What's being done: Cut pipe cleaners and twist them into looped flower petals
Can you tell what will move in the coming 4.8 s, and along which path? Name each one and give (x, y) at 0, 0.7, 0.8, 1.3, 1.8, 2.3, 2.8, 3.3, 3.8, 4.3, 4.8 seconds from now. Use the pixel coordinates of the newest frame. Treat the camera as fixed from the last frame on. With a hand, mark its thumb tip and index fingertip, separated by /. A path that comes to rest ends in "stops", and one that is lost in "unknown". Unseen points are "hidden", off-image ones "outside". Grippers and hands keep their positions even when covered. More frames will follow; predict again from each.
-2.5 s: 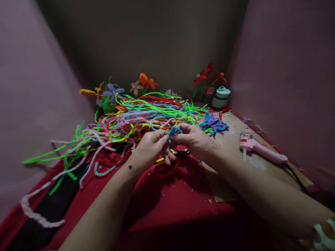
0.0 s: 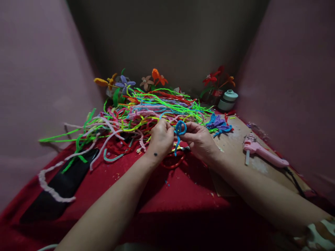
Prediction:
right hand: (179, 136)/(183, 129) (179, 135)/(181, 133) (179, 136)/(180, 134) (179, 135)/(180, 136) (183, 130)/(185, 131) (181, 129)/(185, 133) (182, 135)/(185, 134) (182, 136)/(186, 136) (181, 135)/(186, 135) (179, 133)/(183, 137) (181, 135)/(181, 137)

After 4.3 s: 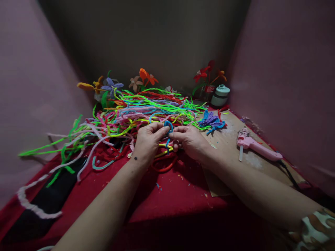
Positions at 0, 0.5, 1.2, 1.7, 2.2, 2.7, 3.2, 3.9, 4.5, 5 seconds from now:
blue pipe cleaner: (169, 129) (168, 129) (170, 135) (169, 139) (168, 137) (169, 139) (169, 137) (170, 140) (170, 137) (169, 136)
left hand: (171, 127)/(170, 130) (172, 132)/(169, 131) (171, 131)/(170, 129) (168, 135)/(167, 138) (169, 132)/(164, 137) (169, 132)/(166, 136) (171, 135)/(169, 133) (171, 135)/(169, 136) (167, 128)/(166, 133) (168, 127)/(166, 132)
right hand: (168, 135)/(172, 138) (170, 137)/(171, 139) (165, 136)/(170, 142) (167, 138)/(169, 143) (167, 139)/(169, 140) (169, 139)/(171, 140) (168, 141)/(171, 140) (169, 142)/(170, 143) (168, 143)/(172, 144) (168, 137)/(169, 139)

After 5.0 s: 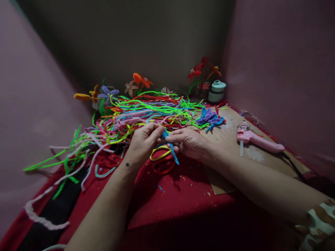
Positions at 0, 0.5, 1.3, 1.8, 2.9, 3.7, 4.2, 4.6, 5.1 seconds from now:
blue pipe cleaner: (167, 138) (170, 133) (167, 137) (167, 140) (178, 122) (166, 127) (163, 132) (165, 132) (164, 134)
left hand: (165, 130)/(164, 135) (169, 141)/(167, 145) (169, 135)/(168, 139) (169, 131)/(167, 139) (181, 138)/(175, 144) (164, 128)/(162, 129) (162, 134)/(161, 132) (164, 134)/(163, 136) (165, 135)/(166, 137)
right hand: (165, 139)/(167, 141) (167, 135)/(171, 137) (165, 140)/(170, 145) (165, 140)/(167, 144) (174, 121)/(178, 131) (163, 133)/(164, 133) (162, 136)/(167, 139) (163, 137)/(169, 140) (163, 141)/(165, 142)

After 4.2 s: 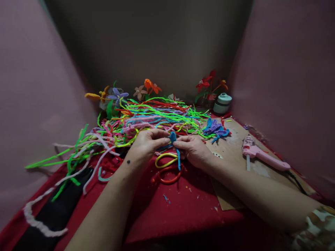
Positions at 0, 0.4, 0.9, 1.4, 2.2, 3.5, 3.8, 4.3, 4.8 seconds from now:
blue pipe cleaner: (174, 139) (176, 140) (175, 142) (178, 145) (182, 135) (184, 130) stops
left hand: (174, 142)/(172, 140) (175, 142)/(173, 144) (176, 144)/(176, 145) (180, 135)/(179, 138) (172, 138)/(171, 143) (185, 141)/(182, 143) (184, 140)/(182, 143) (181, 137)/(181, 141) (180, 142)/(182, 140)
right hand: (173, 144)/(177, 147) (174, 145)/(179, 148) (174, 149)/(175, 150) (177, 146)/(182, 148) (178, 138)/(187, 143) (183, 133)/(190, 137) (182, 134)/(190, 139) (182, 132)/(187, 137) (185, 133)/(184, 132)

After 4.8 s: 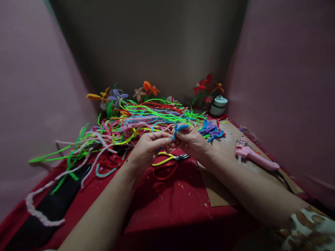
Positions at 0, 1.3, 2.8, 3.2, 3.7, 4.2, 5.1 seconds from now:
blue pipe cleaner: (177, 130) (179, 132) (209, 132) (206, 133) (203, 132) stops
red-handled scissors: (167, 170) (167, 170) (179, 152) (178, 153) (177, 151) stops
left hand: (172, 140)/(174, 139) (171, 138)/(169, 138) (169, 159)/(181, 148) (168, 158)/(180, 147) (166, 155)/(176, 146) stops
right hand: (176, 132)/(176, 132) (173, 136)/(175, 134) (210, 139)/(205, 139) (206, 140)/(202, 140) (203, 139)/(200, 140) stops

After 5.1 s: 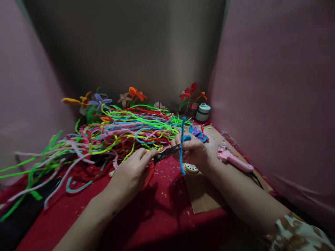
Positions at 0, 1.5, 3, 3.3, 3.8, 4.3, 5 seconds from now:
blue pipe cleaner: (183, 140) (171, 144) (165, 147) (165, 145) (165, 143) (168, 144) (171, 143)
red-handled scissors: (158, 159) (148, 180) (148, 180) (148, 180) (148, 180) (148, 180) hidden
left hand: (148, 163)/(158, 154) (164, 156)/(162, 161) (168, 150)/(166, 153) (167, 151)/(166, 151) (166, 149)/(163, 150) (164, 146)/(165, 150) (165, 151)/(164, 155)
right hand: (182, 146)/(180, 147) (165, 153)/(171, 155) (169, 140)/(169, 145) (168, 143)/(169, 143) (168, 148)/(171, 153) (168, 145)/(171, 150) (167, 148)/(174, 151)

